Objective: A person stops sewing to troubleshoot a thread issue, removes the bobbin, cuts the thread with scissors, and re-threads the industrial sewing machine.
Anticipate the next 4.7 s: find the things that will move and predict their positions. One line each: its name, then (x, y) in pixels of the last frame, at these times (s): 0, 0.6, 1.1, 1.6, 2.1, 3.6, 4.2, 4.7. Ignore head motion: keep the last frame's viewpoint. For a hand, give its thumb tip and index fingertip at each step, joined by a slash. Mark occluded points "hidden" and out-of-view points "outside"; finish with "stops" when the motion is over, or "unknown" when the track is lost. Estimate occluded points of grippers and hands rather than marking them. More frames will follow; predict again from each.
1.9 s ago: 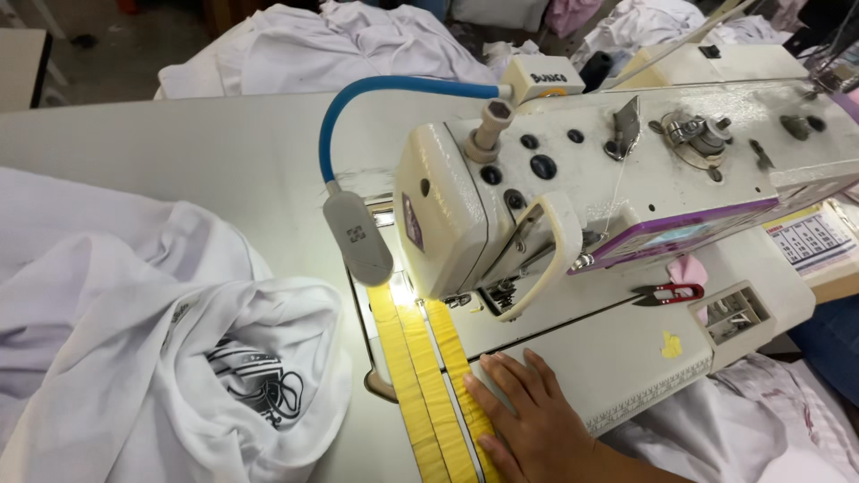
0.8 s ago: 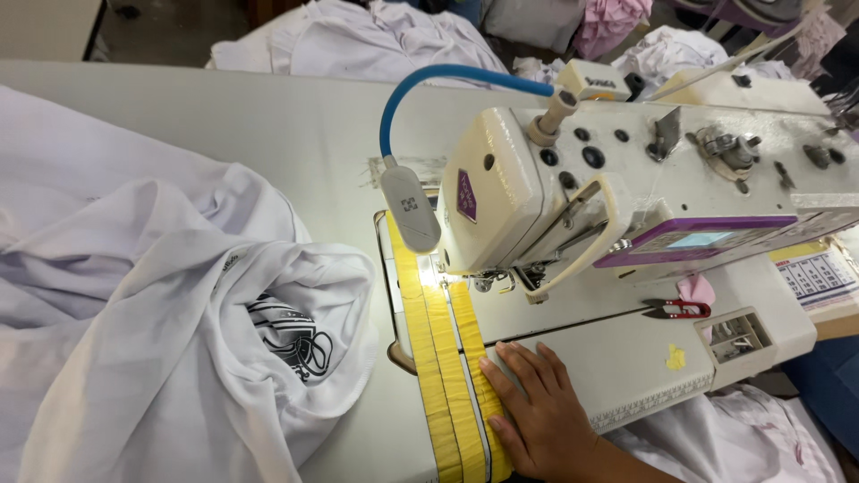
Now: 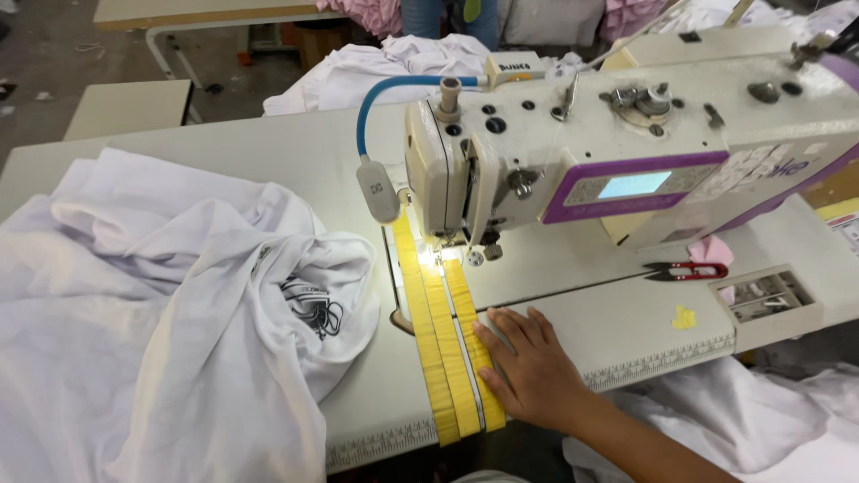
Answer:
red-handled thread snips: (686, 271) (686, 271) (686, 271) (686, 271) (664, 273) (514, 376) (525, 382) (648, 274)
small metal bobbin: hidden (462, 343) (494, 340) (482, 341) (468, 343) (459, 362) (462, 366) (445, 346)
shiny steel bobbin case: hidden (452, 344) (440, 339) (430, 335) stops
right hand: (482, 370)/(478, 328) (480, 333)/(445, 325) (491, 343)/(479, 336) (487, 358)/(487, 345) (679, 284)/(665, 267) (508, 384)/(528, 370) (514, 381)/(535, 371) (667, 290)/(663, 272)

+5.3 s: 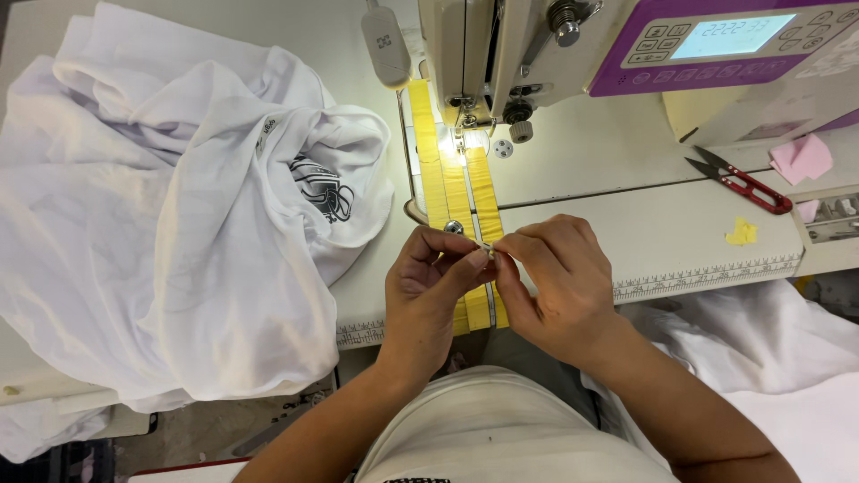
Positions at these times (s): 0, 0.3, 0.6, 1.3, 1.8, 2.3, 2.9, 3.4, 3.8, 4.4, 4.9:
small metal bobbin: (487, 251) (493, 254) (499, 268) (476, 270) (484, 288) (476, 279) (467, 276) (448, 297) (351, 292) (409, 277) (415, 280)
left hand: (482, 252)/(471, 249) (487, 254)/(478, 249) (493, 275)/(485, 257) (478, 279)/(468, 247) (489, 300)/(485, 269) (475, 285)/(475, 262) (456, 279)/(466, 261) (446, 307)/(447, 282) (346, 302)/(345, 278) (410, 295)/(410, 265) (415, 295)/(414, 263)
right hand: (500, 246)/(496, 245) (509, 246)/(504, 253) (516, 249)/(508, 263) (512, 271)/(503, 283) (530, 248)/(524, 256) (493, 284)/(487, 277) (514, 296)/(511, 304) (551, 292)/(546, 295) (690, 237)/(680, 235) (524, 273)/(530, 235) (494, 261)/(488, 275)

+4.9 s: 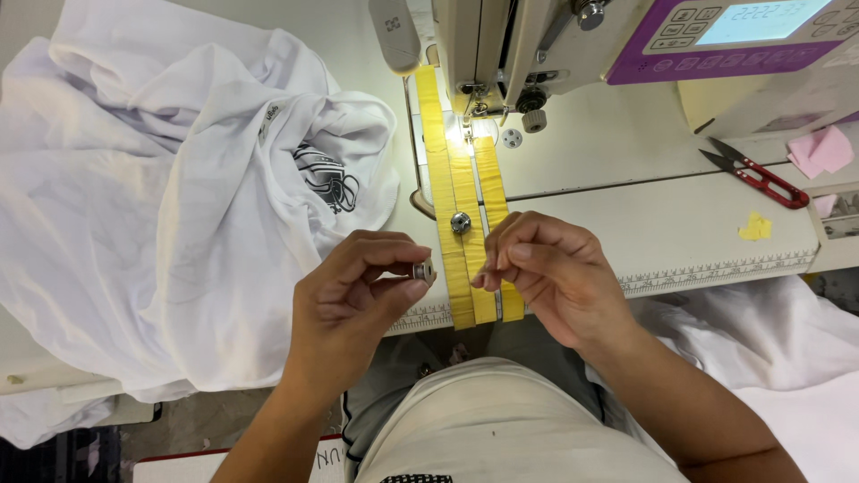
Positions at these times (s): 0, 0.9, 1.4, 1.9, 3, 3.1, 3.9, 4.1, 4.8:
small metal bobbin: (423, 271) (465, 269) (433, 242) (413, 185) (446, 185) stops
length of white thread: hidden (492, 248) hidden hidden hidden hidden (491, 271) (519, 288) (484, 253)
left hand: (422, 286)/(422, 254) (458, 275)/(457, 251) (427, 254)/(423, 234) (413, 196)/(410, 177) (475, 266)/(485, 273) (493, 273)/(498, 275) (464, 249)/(484, 238) (500, 305)/(510, 305) (471, 276)/(493, 242)
right hand: (504, 252)/(497, 267) (519, 246)/(518, 250) (607, 219)/(610, 220) outside (571, 240)/(572, 206) (550, 265)/(553, 211) (511, 289)/(499, 291) (542, 264)/(527, 273) (501, 294)/(484, 285)

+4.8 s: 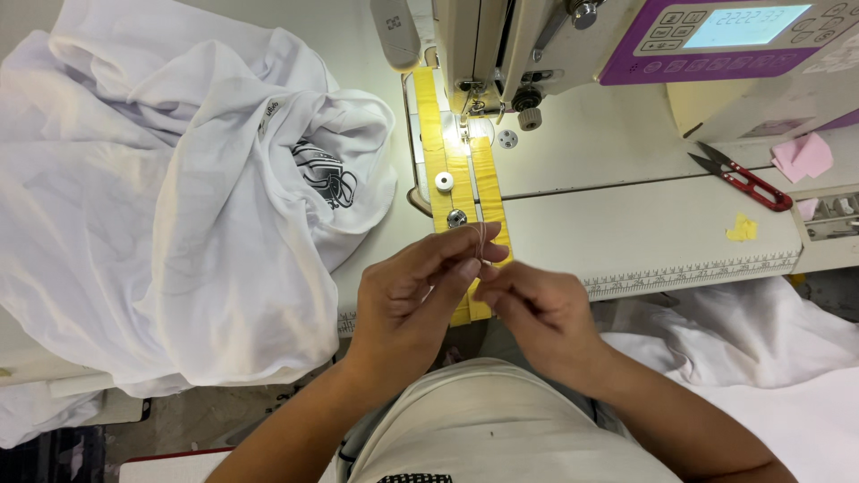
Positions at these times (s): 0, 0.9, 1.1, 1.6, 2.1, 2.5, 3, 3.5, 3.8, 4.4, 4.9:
red-handled thread snips: (741, 177) (741, 177) (741, 177) (730, 182) (649, 232) (547, 268) (557, 256) (551, 273) (562, 245) (504, 262) (492, 278)
length of white thread: (482, 247) (511, 278) (544, 281) (455, 223) (475, 229) (463, 282) (475, 273) (486, 264) (495, 271) (450, 230) (449, 265)
left hand: (470, 268)/(491, 234) (498, 285)/(509, 279) (542, 289)/(551, 276) (454, 246)/(468, 222) (464, 258)/(487, 229) (480, 289)/(495, 260) (429, 242)/(439, 200) (485, 271)/(490, 271) (480, 279)/(490, 277) (446, 242)/(456, 219) (448, 265)/(469, 253)
right hand: (498, 289)/(481, 280) (527, 267)/(528, 276) (532, 270)/(536, 275) (763, 212)/(754, 185) (677, 248)/(656, 228) (487, 275)/(498, 274) (508, 253)/(515, 260) (496, 255)/(499, 263) (505, 249)/(511, 255) (512, 262)/(491, 277) (504, 270)/(504, 301)

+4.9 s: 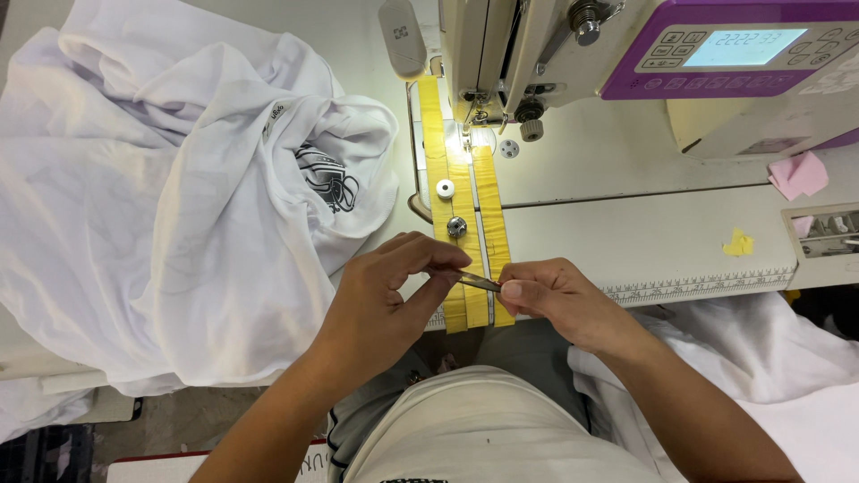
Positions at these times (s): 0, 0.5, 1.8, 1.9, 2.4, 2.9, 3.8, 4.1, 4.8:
red-handled thread snips: (491, 286) (540, 261) (538, 237) (542, 244) (566, 267) (524, 320) (554, 275) (569, 265) (546, 259)
length of white thread: (450, 272) (502, 254) (508, 267) (497, 274) hidden hidden (491, 255) (486, 261) (473, 275)
left hand: (449, 271)/(469, 261) (461, 261)/(468, 256) (484, 272)/(489, 270) (476, 275)/(477, 274) (394, 244)/(399, 258) (465, 272)/(465, 281) (480, 281)/(489, 261) (468, 281)/(475, 283) (476, 273)/(487, 268)
right hand: (503, 278)/(502, 309) (499, 284)/(506, 284) (494, 270)/(481, 272) (508, 274)/(481, 273) (530, 272)/(524, 265) (493, 276)/(478, 274) (483, 273)/(491, 281) (491, 262)/(491, 277) (475, 265)/(479, 282)

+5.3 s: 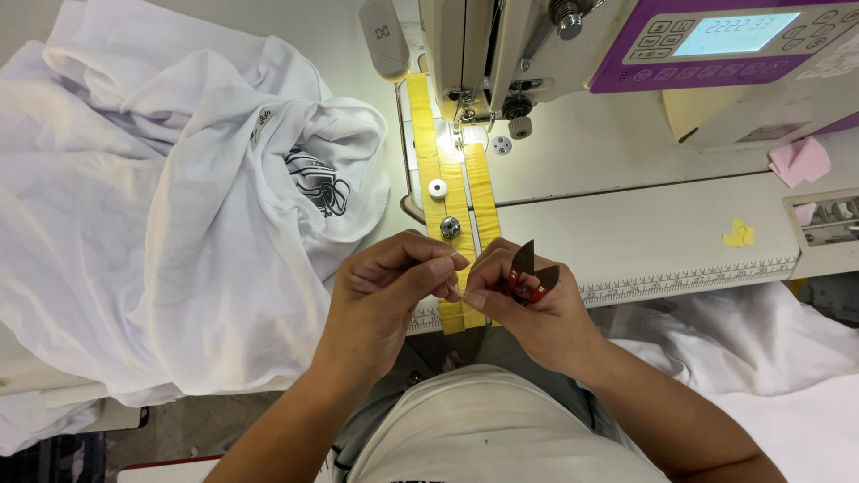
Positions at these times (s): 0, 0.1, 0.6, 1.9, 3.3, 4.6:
red-handled thread snips: (529, 280) (528, 280) (534, 283) (481, 289) (732, 189) (743, 183)
left hand: (449, 263)/(457, 259) (432, 256)/(447, 254) (464, 283)/(473, 279) (446, 285)/(465, 273) (95, 418)/(81, 419) (341, 223)/(318, 198)
right hand: (464, 291)/(466, 299) (466, 288)/(469, 297) (480, 285)/(483, 296) (486, 288)/(517, 312) (758, 215)/(743, 179) outside

